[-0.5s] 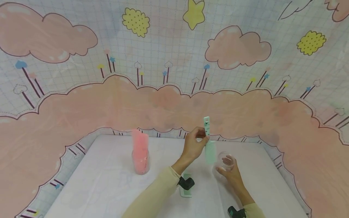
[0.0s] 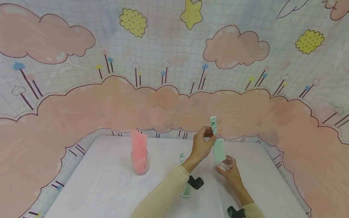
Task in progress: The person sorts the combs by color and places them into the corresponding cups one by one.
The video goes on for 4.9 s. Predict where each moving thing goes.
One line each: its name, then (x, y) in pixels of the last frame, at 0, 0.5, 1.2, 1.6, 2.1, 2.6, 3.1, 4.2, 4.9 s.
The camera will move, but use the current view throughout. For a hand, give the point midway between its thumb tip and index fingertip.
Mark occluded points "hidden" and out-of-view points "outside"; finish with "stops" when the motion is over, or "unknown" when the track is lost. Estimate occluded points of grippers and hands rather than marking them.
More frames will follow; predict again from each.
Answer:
mint green comb with patterned handle: (217, 140) (221, 139) (223, 146) (223, 150) (222, 154) stops
left hand: (212, 133) (216, 133) (219, 139) (219, 142) (218, 146) (217, 148) (214, 147) (200, 149) (187, 152)

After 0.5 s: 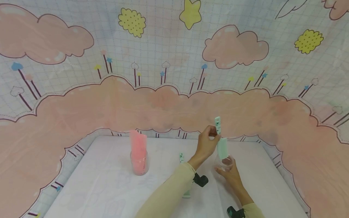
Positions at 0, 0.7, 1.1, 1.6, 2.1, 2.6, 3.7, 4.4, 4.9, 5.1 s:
mint green comb with patterned handle: (221, 139) (223, 146) (222, 150) (222, 154) stops
left hand: (216, 133) (219, 139) (219, 142) (218, 146) (217, 148) (213, 147) (200, 149) (187, 152) (181, 155) (179, 156)

